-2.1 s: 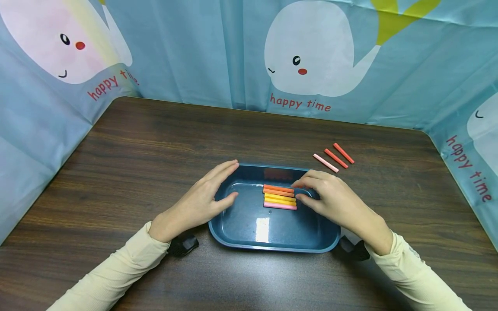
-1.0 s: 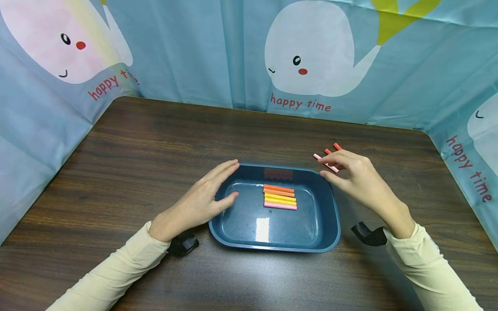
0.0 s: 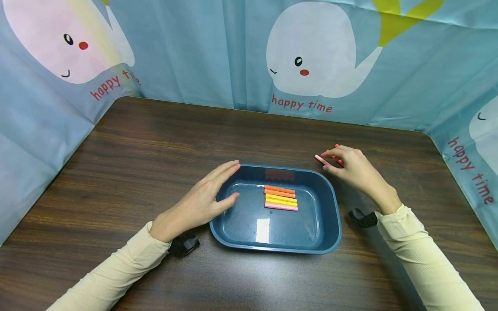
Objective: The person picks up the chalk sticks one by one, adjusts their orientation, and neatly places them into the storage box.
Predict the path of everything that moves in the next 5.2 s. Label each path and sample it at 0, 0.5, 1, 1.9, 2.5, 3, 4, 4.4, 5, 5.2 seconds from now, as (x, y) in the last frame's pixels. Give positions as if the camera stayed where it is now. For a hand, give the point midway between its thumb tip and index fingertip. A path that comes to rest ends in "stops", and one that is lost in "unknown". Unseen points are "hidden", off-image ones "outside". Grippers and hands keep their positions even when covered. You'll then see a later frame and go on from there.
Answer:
pink chalk stick: (327, 163) (327, 163) (327, 165) (329, 165) (331, 167) (328, 172) (311, 184) (302, 191) (286, 204) (282, 207)
right hand: (320, 162) (320, 163) (321, 163) (324, 165) (327, 169) (324, 174) (307, 186) (296, 193) (280, 207) (278, 210)

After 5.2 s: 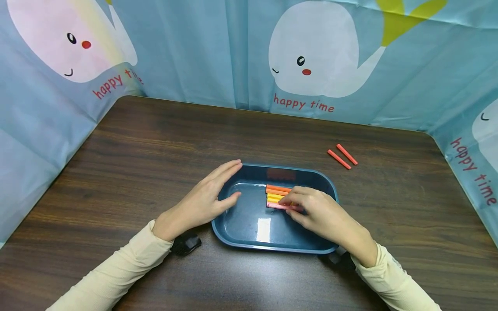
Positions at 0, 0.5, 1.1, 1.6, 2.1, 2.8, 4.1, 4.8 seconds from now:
right hand: (279, 210) (278, 213) (277, 214) (276, 212) (277, 209) (303, 188) (329, 169) (331, 159)

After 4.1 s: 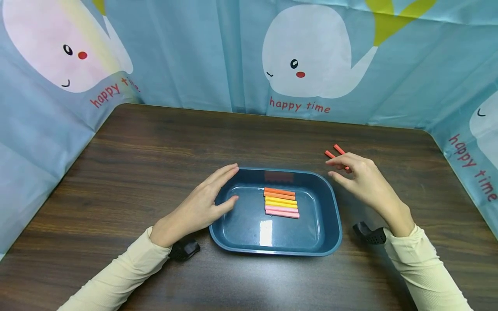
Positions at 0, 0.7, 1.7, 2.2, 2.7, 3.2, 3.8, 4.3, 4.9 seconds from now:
red chalk stick: (337, 161) (337, 161) (336, 161) (338, 162) (337, 164) (337, 168) (336, 174) (327, 182) (313, 192)
right hand: (325, 170) (328, 160) (329, 160) (334, 162) (333, 165) (333, 170) (330, 176) (320, 185) (308, 195)

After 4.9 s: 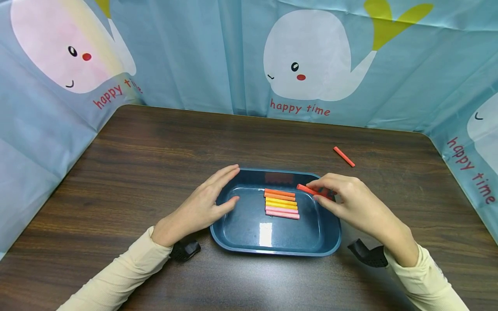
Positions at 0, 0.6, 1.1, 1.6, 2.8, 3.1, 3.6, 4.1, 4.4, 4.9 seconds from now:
red chalk stick: (314, 192) (300, 203) (289, 211) (284, 217) stops
right hand: (308, 195) (293, 205) (282, 214) (276, 219) (275, 221) (279, 215) (290, 201) (301, 188) (308, 181) (317, 170)

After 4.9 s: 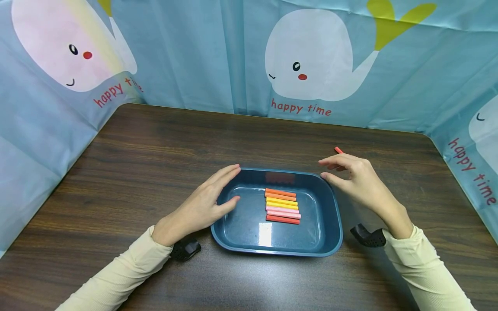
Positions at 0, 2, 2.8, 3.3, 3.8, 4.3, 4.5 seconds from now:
red chalk stick: (345, 156) (344, 156) (343, 160) (344, 160) (345, 162) (344, 166) (343, 167)
right hand: (319, 171) (337, 155) (337, 159) (339, 160) (340, 162) (340, 165) (339, 167)

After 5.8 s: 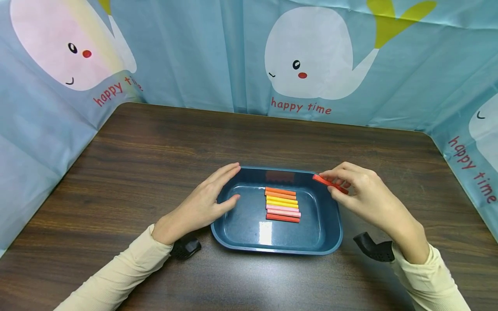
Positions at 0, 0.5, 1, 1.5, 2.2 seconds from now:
red chalk stick: (330, 184) (314, 196) (298, 207) (287, 218) (282, 222)
right hand: (323, 185) (305, 196) (289, 209) (279, 219) (275, 225)

